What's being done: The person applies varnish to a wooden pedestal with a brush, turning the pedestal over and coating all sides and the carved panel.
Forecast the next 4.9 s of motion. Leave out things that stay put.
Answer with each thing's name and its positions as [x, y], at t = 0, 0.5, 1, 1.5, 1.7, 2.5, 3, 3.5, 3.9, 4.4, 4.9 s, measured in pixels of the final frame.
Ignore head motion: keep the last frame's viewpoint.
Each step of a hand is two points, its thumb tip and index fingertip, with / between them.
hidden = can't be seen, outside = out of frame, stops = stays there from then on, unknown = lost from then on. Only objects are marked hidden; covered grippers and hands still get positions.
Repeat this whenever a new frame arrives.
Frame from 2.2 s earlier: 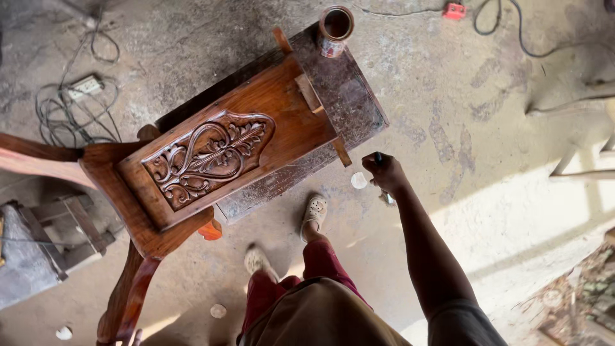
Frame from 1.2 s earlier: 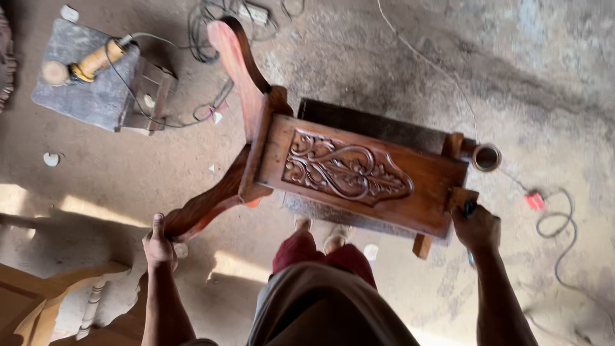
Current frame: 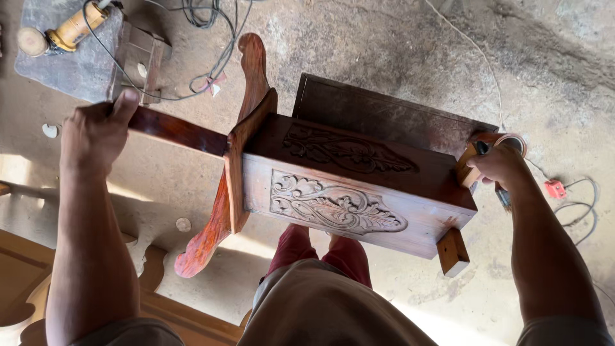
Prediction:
carved wooden pedestal: [303, 178] [297, 165] [298, 169] [286, 168] stops
orange-handled paintbrush: [494, 178] [532, 180] [524, 318] [531, 272] [534, 241] [513, 171] [536, 168] [434, 207] [320, 251] [153, 175] [152, 203]
left hand: [136, 94]/[130, 123] [150, 23]/[142, 40] [165, 12]/[145, 11] [315, 132]/[302, 97] [342, 185]/[339, 156] [343, 201]/[320, 175] [331, 199]/[318, 180] [314, 257]/[313, 226] [172, 314]/[171, 298] [142, 338]/[148, 328] [139, 336]/[146, 327]
right hand: [472, 163]/[482, 171] [494, 154]/[507, 154] [498, 274]/[504, 267] [532, 277]/[535, 275] [539, 240]/[539, 243] [506, 170]/[513, 169] [556, 176]/[555, 174] [569, 237]/[565, 233] [337, 264]/[338, 260] [162, 192]/[162, 192] [160, 208]/[157, 208]

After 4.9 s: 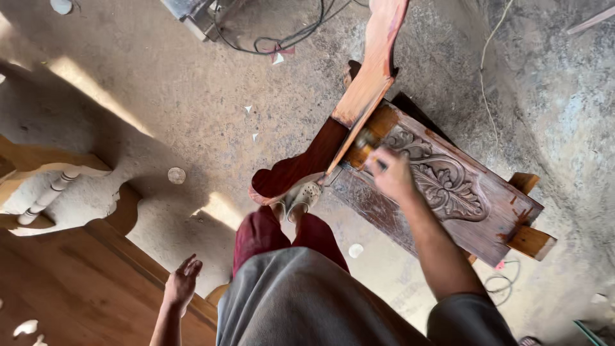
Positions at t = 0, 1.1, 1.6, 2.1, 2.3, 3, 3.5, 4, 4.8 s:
carved wooden pedestal: [406, 156] [406, 156] [406, 156] [406, 156] [406, 156] [375, 200] [379, 199] stops
orange-handled paintbrush: [371, 152] [348, 166] [347, 171] [367, 157] [357, 158] [346, 185] [371, 145] [380, 157] [376, 153]
left hand: [199, 262]/[193, 255] [172, 259]/[172, 257] [180, 238]/[181, 234] [176, 248]/[176, 246] [177, 247]/[176, 245] [273, 253]/[273, 215] [273, 253]/[271, 216] [274, 253]/[273, 215] [278, 251]/[277, 213]
right hand: [376, 160]/[376, 158] [344, 153]/[354, 160] [345, 164]/[356, 171] [359, 148]/[370, 150] [355, 160]/[360, 157] [351, 185]/[350, 189] [377, 151]/[377, 149] [382, 161]/[389, 158] [365, 153]/[372, 152]

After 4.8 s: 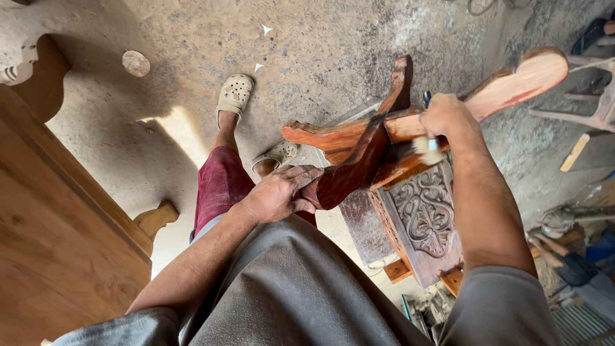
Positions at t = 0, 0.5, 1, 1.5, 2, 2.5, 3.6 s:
carved wooden pedestal: [406, 178] [415, 170] [424, 164] [430, 161] [447, 173] [450, 173] [422, 156]
orange-handled paintbrush: [430, 133] [397, 154] [384, 152] [401, 184] [470, 131] [491, 113] [431, 95]
left hand: [313, 213]/[320, 171] [316, 204]/[323, 160] [316, 199]/[321, 154] [316, 199]/[321, 153] [319, 187]/[321, 143] [313, 181]/[306, 142] [313, 191]/[313, 143]
right hand: [418, 128]/[424, 129] [395, 142]/[405, 149] [386, 141]/[396, 143] [413, 180]/[412, 179] [454, 149]/[457, 149] [493, 113]/[493, 115] [422, 106]/[423, 103]

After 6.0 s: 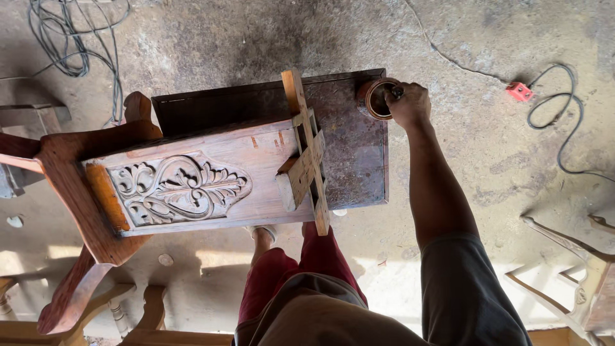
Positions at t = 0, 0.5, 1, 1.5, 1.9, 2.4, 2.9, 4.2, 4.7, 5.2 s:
orange-handled paintbrush: [394, 92] [400, 98] [421, 126] [126, 225] [106, 202] [110, 177] [57, 174] outside outside outside
left hand: [177, 329]/[175, 320] [185, 329]/[188, 323] outside outside/[51, 345] [14, 342]/[21, 324] outside outside/[1, 320] outside outside outside
right hand: [385, 93]/[394, 91] [405, 98]/[407, 99] [439, 136]/[427, 137] [137, 235]/[140, 226] [108, 199]/[112, 195] [108, 186]/[120, 181] [49, 177]/[71, 176] outside outside outside

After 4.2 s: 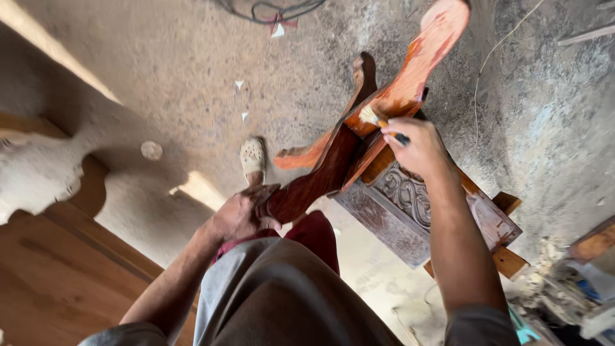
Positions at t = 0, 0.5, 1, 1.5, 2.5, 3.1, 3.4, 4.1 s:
carved wooden pedestal: [396, 173] [397, 181] [397, 180] [404, 182] [409, 179] [410, 179] [418, 184] [423, 185]
orange-handled paintbrush: [383, 125] [382, 139] [414, 131] [450, 73] [433, 125] [418, 131] [383, 149] [479, 94]
left hand: [282, 228]/[276, 183] [287, 235]/[276, 191] [296, 244]/[271, 203] [296, 241]/[269, 204] [298, 242]/[274, 202] [297, 246]/[273, 205] [298, 248]/[277, 206] [303, 250]/[282, 208]
right hand: [385, 134]/[384, 124] [394, 141]/[389, 136] [421, 130]/[417, 126] [431, 95]/[437, 89] [439, 124]/[440, 118] [428, 136]/[421, 128] [386, 155]/[386, 150] [468, 111]/[467, 115]

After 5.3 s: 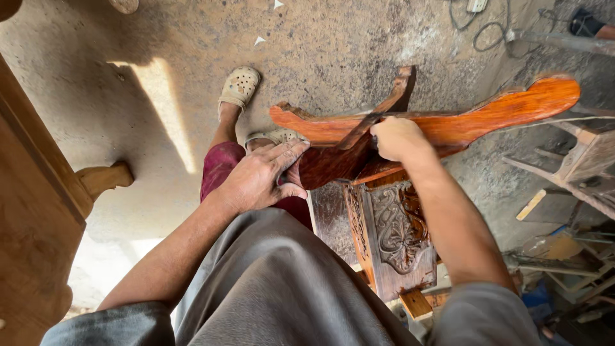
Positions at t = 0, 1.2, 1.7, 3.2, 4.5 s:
carved wooden pedestal: [392, 187] [387, 182] [389, 170] [413, 155] [425, 185]
orange-handled paintbrush: [377, 136] [388, 124] [453, 114] [526, 104] [400, 174]
left hand: [304, 199]/[305, 142] [304, 195]/[308, 139] [296, 191]/[303, 136] [307, 176]/[323, 116] [281, 146]/[294, 116]
right hand: [390, 142]/[382, 139] [387, 138]/[385, 134] [447, 118]/[448, 120] [510, 120]/[522, 116] [382, 182]/[383, 179]

